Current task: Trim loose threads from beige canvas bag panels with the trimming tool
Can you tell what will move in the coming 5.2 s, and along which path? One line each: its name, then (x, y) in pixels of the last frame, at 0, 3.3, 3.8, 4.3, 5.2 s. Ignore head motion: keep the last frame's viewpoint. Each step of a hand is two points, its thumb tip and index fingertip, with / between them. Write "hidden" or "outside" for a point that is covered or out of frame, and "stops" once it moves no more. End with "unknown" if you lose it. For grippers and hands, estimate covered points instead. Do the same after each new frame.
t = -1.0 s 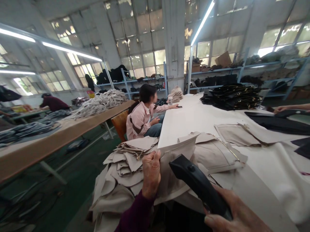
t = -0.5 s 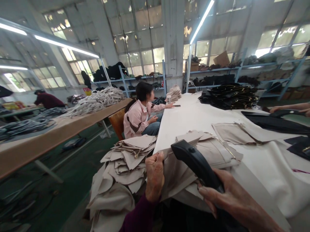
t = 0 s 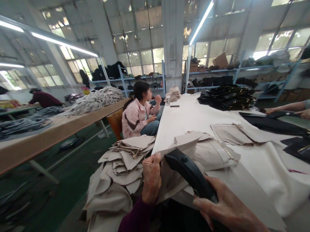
black handheld thread trimmer: (191, 174) hidden hidden (217, 157) (210, 158)
beige canvas bag panel: (173, 171) (172, 117) stops
beige canvas bag panel: (213, 152) (213, 152) (207, 148) (188, 156) (183, 175)
left hand: (162, 153)/(165, 162) (201, 129)/(198, 129) (201, 129)/(200, 133) (190, 139)/(192, 140) (187, 155)/(193, 150)

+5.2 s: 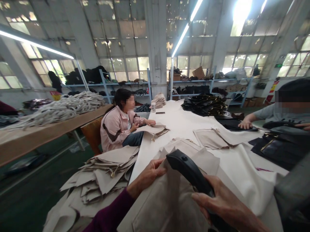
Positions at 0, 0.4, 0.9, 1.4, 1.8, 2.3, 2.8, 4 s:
black handheld thread trimmer: (191, 173) (218, 167) (222, 193) (217, 170) (214, 185) (251, 213) outside outside
beige canvas bag panel: (162, 200) (163, 201) (170, 200) (171, 196) (170, 201) (176, 201) (174, 201) (173, 196)
left hand: (169, 172)/(175, 164) (161, 163)/(164, 154) (159, 169)/(159, 160) (158, 172)/(159, 163) (159, 174)/(158, 164) (161, 178)/(161, 172) (159, 182)/(159, 176) (158, 181)/(157, 176)
right hand: (192, 193)/(191, 186) (216, 180)/(217, 182) (223, 209)/(226, 214) (212, 177)/(219, 185) (211, 194)/(219, 203) outside outside outside

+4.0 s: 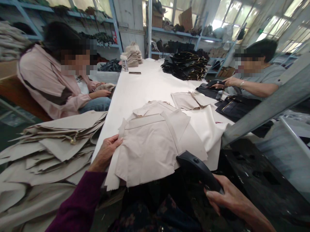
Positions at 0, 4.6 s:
beige canvas bag panel: (145, 150) (136, 138)
left hand: (127, 139)/(128, 135) (157, 156)/(161, 147)

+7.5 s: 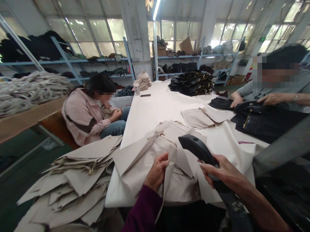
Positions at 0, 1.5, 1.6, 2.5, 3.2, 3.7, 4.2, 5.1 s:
black handheld thread trimmer: (201, 153) hidden (182, 174) (174, 188) (236, 188) (239, 192) (242, 196) (207, 169)
beige canvas bag panel: (153, 166) (149, 182) (143, 195) outside (132, 199) (148, 150) (165, 169) (162, 162)
left hand: (173, 163)/(176, 153) (144, 151)/(151, 148) (142, 159)/(150, 150) (142, 193)/(152, 176) (117, 154)/(125, 140) (161, 150)/(176, 142) (161, 165)/(164, 157) (158, 157)/(160, 155)

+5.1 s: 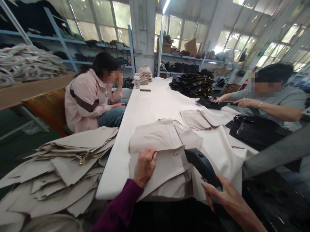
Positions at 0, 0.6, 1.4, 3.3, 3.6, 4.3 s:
black handheld thread trimmer: (204, 168) (206, 165) hidden hidden hidden (205, 146)
beige canvas bag panel: (160, 158) (158, 157) (155, 153) (141, 100) stops
beige canvas bag panel: (189, 137) (189, 137) (189, 137) (177, 144) (179, 146) (171, 147)
left hand: (156, 153)/(158, 151) (158, 155)/(159, 150) (166, 169)/(170, 166) (189, 134)/(189, 135) (190, 136)/(192, 136) (187, 142)/(189, 141)

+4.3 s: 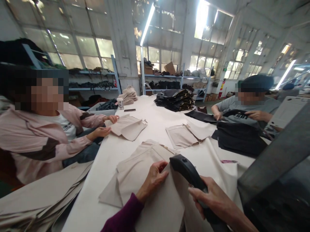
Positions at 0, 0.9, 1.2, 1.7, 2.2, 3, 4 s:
black handheld thread trimmer: (190, 175) outside (170, 231) (220, 229) (212, 221) (200, 211) (206, 216)
beige canvas bag panel: (153, 184) (155, 200) (148, 199) (157, 193) (150, 191) (147, 199) (148, 197)
left hand: (170, 172)/(174, 169) (140, 213)/(144, 212) (137, 221)/(145, 217) (160, 194)/(160, 187) (148, 174)/(157, 161) (154, 222)/(167, 203) (154, 221)/(166, 204)
right hand: (189, 186)/(194, 192) outside outside outside unknown

